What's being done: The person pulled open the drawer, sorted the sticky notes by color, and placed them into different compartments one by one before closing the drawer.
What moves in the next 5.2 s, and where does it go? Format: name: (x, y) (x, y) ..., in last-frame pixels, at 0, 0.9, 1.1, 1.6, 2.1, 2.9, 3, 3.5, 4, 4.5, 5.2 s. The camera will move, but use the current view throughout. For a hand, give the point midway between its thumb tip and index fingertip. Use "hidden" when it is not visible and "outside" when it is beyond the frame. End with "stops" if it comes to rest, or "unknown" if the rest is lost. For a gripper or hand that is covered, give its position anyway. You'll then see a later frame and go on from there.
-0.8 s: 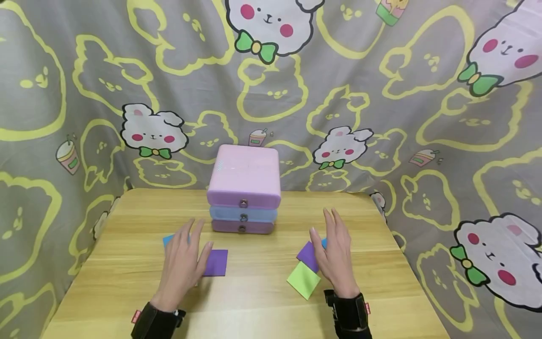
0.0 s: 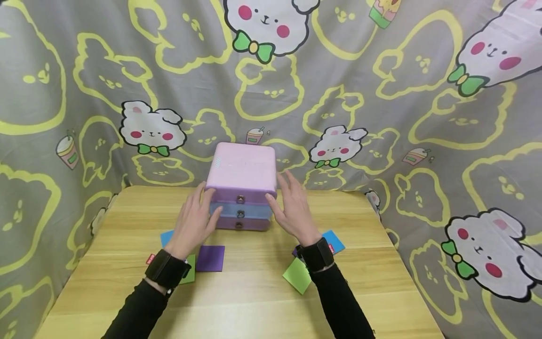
purple top drawer: (241, 197) (241, 198) (241, 198) (243, 199) (246, 199) (250, 200) (251, 200) (252, 201) (255, 201) (257, 201) (260, 200)
left hand: (216, 200) (226, 192) (225, 192) (228, 192) (231, 193) (235, 196) (236, 197) (238, 198) (240, 199) (243, 200) (248, 202)
right hand: (273, 185) (256, 187) (255, 187) (259, 186) (262, 184) (266, 183) (267, 182) (270, 179) (271, 178) stops

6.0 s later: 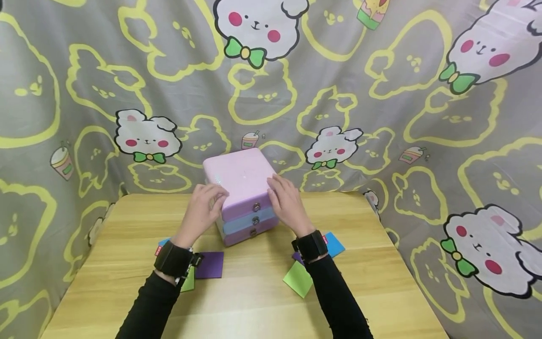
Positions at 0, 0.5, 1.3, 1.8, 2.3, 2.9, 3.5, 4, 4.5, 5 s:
purple top drawer: (255, 204) (255, 205) (255, 204) (256, 204) (257, 207) (257, 211) (258, 215) (258, 218) stops
right hand: (268, 186) (265, 206) (253, 223) (254, 224) (254, 226) (256, 230) (257, 234) (258, 239) (259, 241) (260, 244)

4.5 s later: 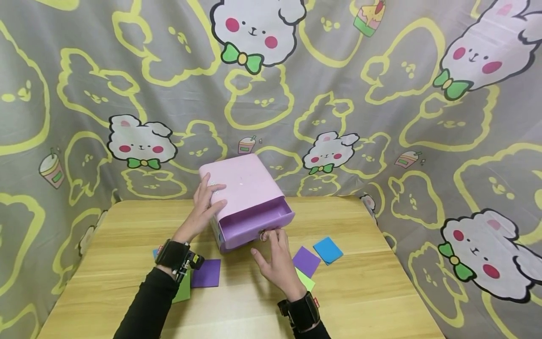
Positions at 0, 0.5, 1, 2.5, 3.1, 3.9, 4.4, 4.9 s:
green sticky note pad: (306, 281) (306, 281) (306, 281) (306, 281) (306, 281) (292, 284) (294, 288) (294, 290)
right hand: (257, 248) (258, 251) (260, 254) (263, 255) (295, 260) (296, 287) (295, 294) (294, 293)

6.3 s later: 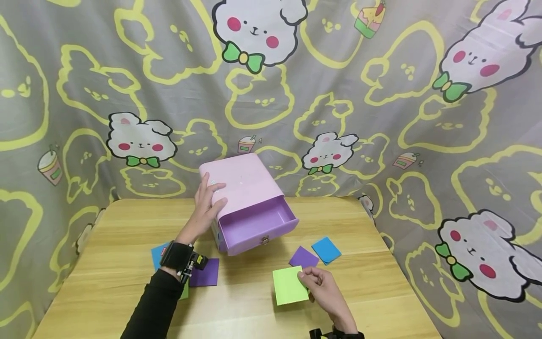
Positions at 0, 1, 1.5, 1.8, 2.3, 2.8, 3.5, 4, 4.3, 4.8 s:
green sticky note pad: (290, 285) (283, 240) (276, 217) (271, 208) (266, 211) (262, 217) (260, 220) (257, 222) stops
right hand: (298, 280) (296, 235) (287, 212) (280, 202) (273, 205) (268, 211) stops

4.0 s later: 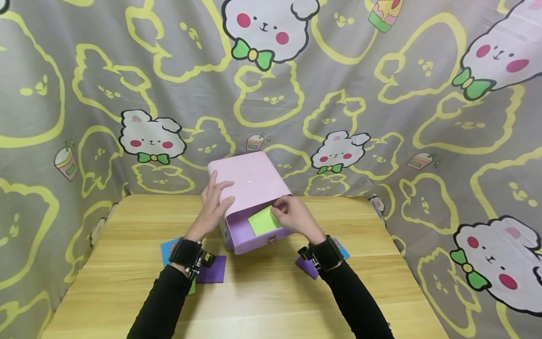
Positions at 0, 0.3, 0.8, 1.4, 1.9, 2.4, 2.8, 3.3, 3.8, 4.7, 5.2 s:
right hand: (272, 211) (272, 211) (272, 212) (267, 200) (266, 183) (269, 180) (266, 176) stops

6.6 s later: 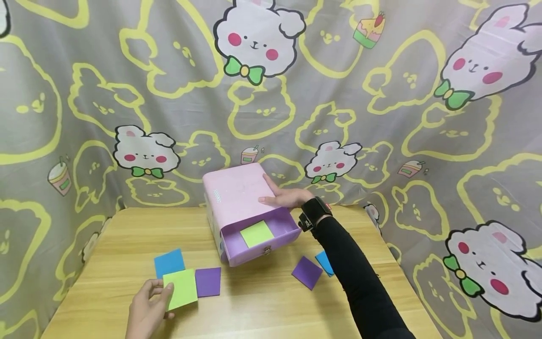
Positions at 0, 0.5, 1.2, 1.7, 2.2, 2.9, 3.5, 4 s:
green sticky note pad: (180, 289) (195, 277) (209, 251) (223, 240) (233, 231) (244, 226) (251, 227) (253, 229)
left hand: (167, 286) (178, 275) (192, 253) (207, 239) (217, 231) (230, 226) (240, 227) (242, 227)

